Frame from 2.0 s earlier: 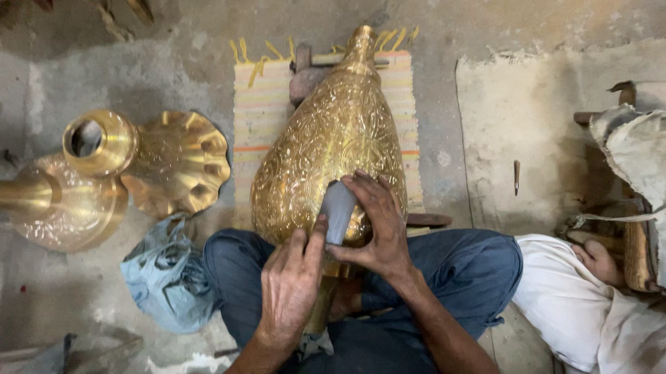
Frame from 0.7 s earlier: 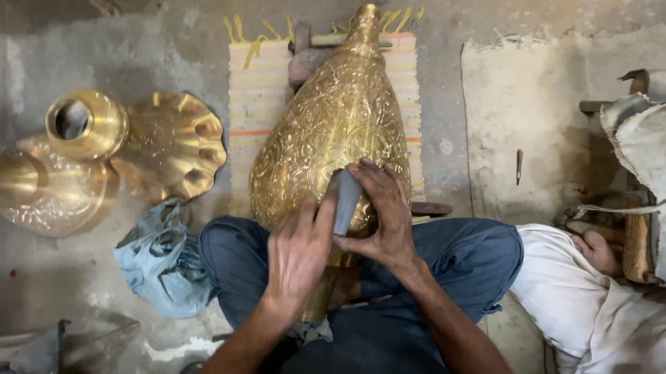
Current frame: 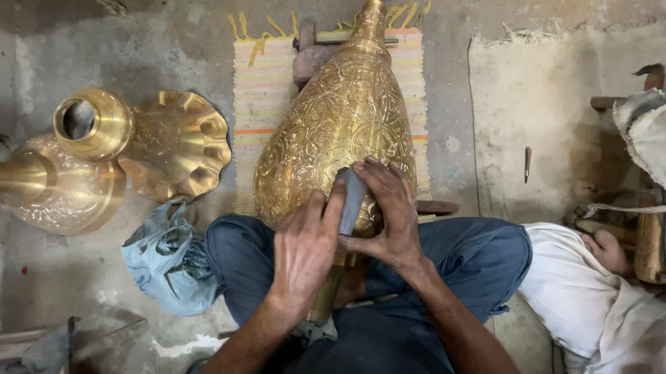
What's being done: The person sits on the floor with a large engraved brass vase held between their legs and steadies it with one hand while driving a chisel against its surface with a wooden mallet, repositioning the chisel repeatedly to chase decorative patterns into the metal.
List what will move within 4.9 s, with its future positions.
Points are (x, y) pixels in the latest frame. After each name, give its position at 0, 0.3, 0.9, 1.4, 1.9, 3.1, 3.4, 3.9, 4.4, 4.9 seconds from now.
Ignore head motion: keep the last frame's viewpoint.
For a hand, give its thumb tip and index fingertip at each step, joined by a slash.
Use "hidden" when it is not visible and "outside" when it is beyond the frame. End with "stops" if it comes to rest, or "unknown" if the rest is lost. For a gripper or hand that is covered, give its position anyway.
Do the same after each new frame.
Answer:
large engraved brass vase: (338, 135) (338, 135) (338, 135) (338, 135) (338, 135) (331, 172) (331, 167) stops
grey sharpening stone: (352, 199) (351, 198) (352, 199) (350, 201) (324, 222) (238, 198) stops
small dark steel chisel: hidden hidden hidden hidden hidden hidden hidden (245, 237) (302, 205) (305, 178)
flat wooden mallet stick: (435, 207) (435, 207) (435, 207) (435, 207) (435, 207) (435, 207) (435, 207) (439, 194) (441, 185) (461, 163)
left hand: (323, 216)/(333, 186) (326, 221)/(335, 185) (326, 224)/(335, 188) (332, 227)/(335, 185) (334, 240)/(296, 214) (240, 143)/(258, 145) (243, 139)/(262, 142) (260, 207)/(251, 204) (308, 208)/(311, 201) (312, 181)/(304, 166)
right hand: (334, 240)/(359, 169) (336, 236)/(360, 168) (337, 238)/(359, 167) (338, 236)/(359, 167) (320, 246)/(333, 201) (412, 152)/(404, 119) (410, 145)/(400, 115) (392, 208)/(397, 173) (413, 174)/(422, 155) (425, 161)/(449, 138)

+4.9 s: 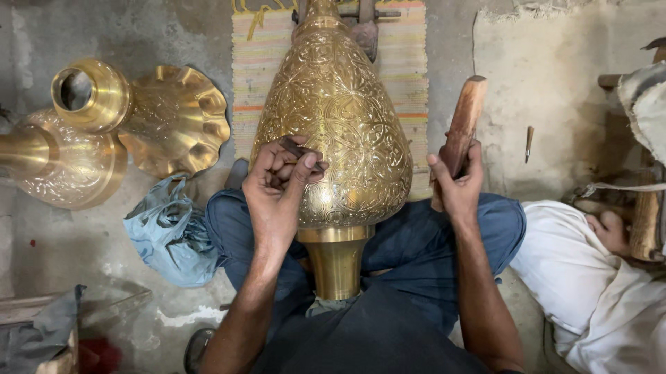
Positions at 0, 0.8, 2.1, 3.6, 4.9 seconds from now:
small dark steel chisel: (302, 153) (229, 143) (330, 136) stops
flat wooden mallet stick: (459, 140) (429, 170) (407, 71) (382, 76) (410, 82)
left hand: (308, 156)/(301, 141) (239, 118)/(246, 120) (343, 142)/(326, 133) stops
right hand: (423, 137)/(448, 114) (431, 131)/(408, 147) (417, 85)/(397, 53) (407, 72)/(415, 65) (426, 85)/(424, 70)

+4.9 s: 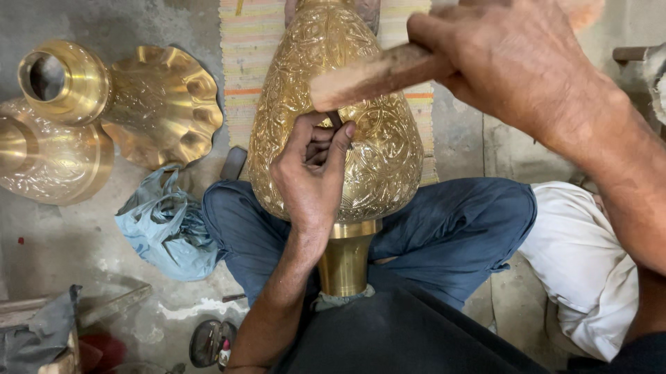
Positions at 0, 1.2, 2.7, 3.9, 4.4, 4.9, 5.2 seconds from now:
flat wooden mallet stick: (421, 60) (418, 60) (423, 65) (417, 43) (413, 68) (424, 90) (422, 83)
left hand: (349, 128)/(333, 115) (351, 129)/(336, 119) (349, 138)/(333, 127) (350, 139)/(333, 120) stops
right hand: (438, 63)/(438, 46) (431, 70)/(431, 46) (426, 67)/(429, 47) (423, 81)/(436, 57) (431, 97)/(430, 56) (439, 96)/(440, 73) (433, 92)/(447, 74)

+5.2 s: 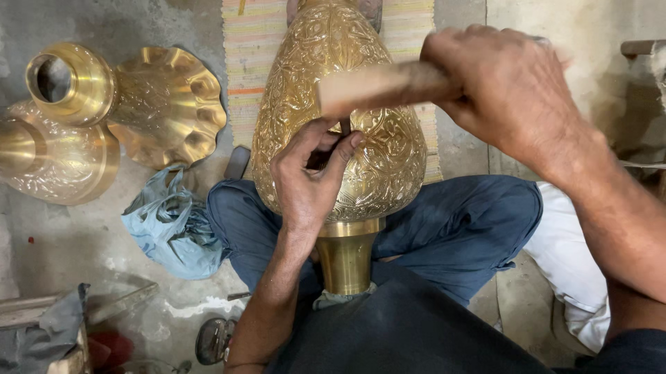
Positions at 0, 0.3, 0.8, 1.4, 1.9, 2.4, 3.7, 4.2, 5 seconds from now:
flat wooden mallet stick: (425, 81) (419, 63) (417, 51) (429, 90) (426, 81) (436, 65) (437, 109) (425, 91) (428, 89)
left hand: (357, 140)/(341, 119) (356, 140)/(338, 118) (358, 142)/(342, 121) (362, 142)/(348, 122) (363, 144)/(351, 122) (361, 146)/(353, 112) (363, 146)/(355, 112) (353, 155)/(341, 123) (355, 151)/(344, 123)
right hand: (436, 90)/(450, 71) (432, 92)/(445, 59) (430, 95)/(453, 71) (440, 93)/(448, 76) (444, 99)/(449, 67) (440, 100)/(461, 75) (453, 120)/(459, 97) (438, 113)/(446, 89) (435, 96)/(435, 76)

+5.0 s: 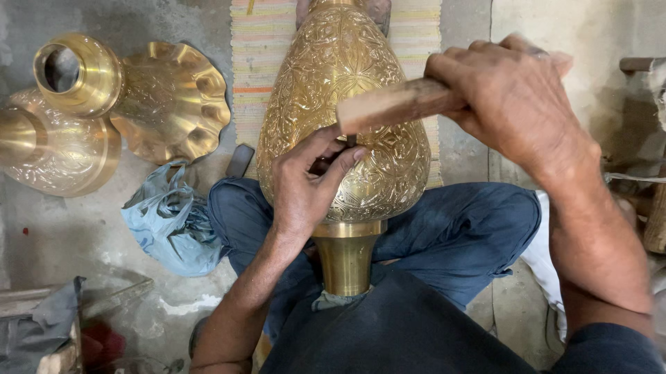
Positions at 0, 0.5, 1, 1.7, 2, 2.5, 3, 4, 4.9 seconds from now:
small dark steel chisel: (352, 140) (352, 141) (351, 141) (351, 138) (352, 136) (353, 138) (353, 139) (385, 141) (383, 139)
flat wooden mallet stick: (435, 96) (436, 102) (432, 104) (502, 47) (474, 50) (436, 89) (432, 87) (439, 148) (481, 109)
left hand: (360, 154)/(351, 125) (361, 154)/(350, 128) (359, 155)/(348, 127) (358, 156)/(350, 125) (358, 155)/(349, 125) (361, 157)/(348, 125) (359, 159)/(349, 127) (382, 160)/(386, 130) (382, 158)/(383, 132)
right hand: (441, 102)/(442, 83) (445, 112)/(445, 87) (445, 114)/(443, 91) (443, 77)/(457, 69) (453, 76)/(480, 76) (443, 108)/(456, 81) (440, 120)/(450, 96) (440, 172)/(453, 135) (453, 132)/(471, 128)

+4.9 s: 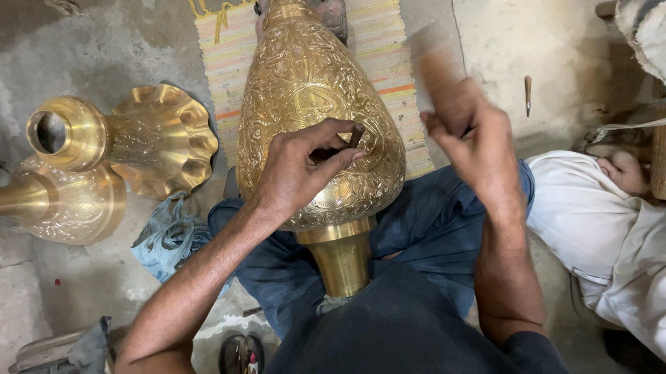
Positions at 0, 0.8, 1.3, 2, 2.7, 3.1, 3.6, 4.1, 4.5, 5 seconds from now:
small dark steel chisel: (355, 137) (357, 139) (359, 140) (360, 137) (361, 136) (360, 139) (362, 139) (367, 137) stops
flat wooden mallet stick: (447, 88) (415, 126) (417, 127) (480, 81) (429, 120) (418, 134) (422, 133) (443, 126) (422, 138) (442, 134)
left hand: (357, 157)/(354, 131) (358, 155)/(356, 129) (360, 157)/(353, 143) (361, 159)/(360, 130) (360, 155)/(360, 130) (361, 155)/(364, 126) (361, 155)/(362, 128) (364, 157)/(367, 131) stops
right hand: (424, 116)/(442, 109) (427, 145)/(433, 124) (427, 145)/(434, 128) (432, 115)/(437, 118) (436, 142)/(443, 115) (430, 157)/(436, 136) (434, 152)/(443, 129) (440, 148)/(457, 128) (432, 155)/(441, 139) (439, 154)/(456, 131)

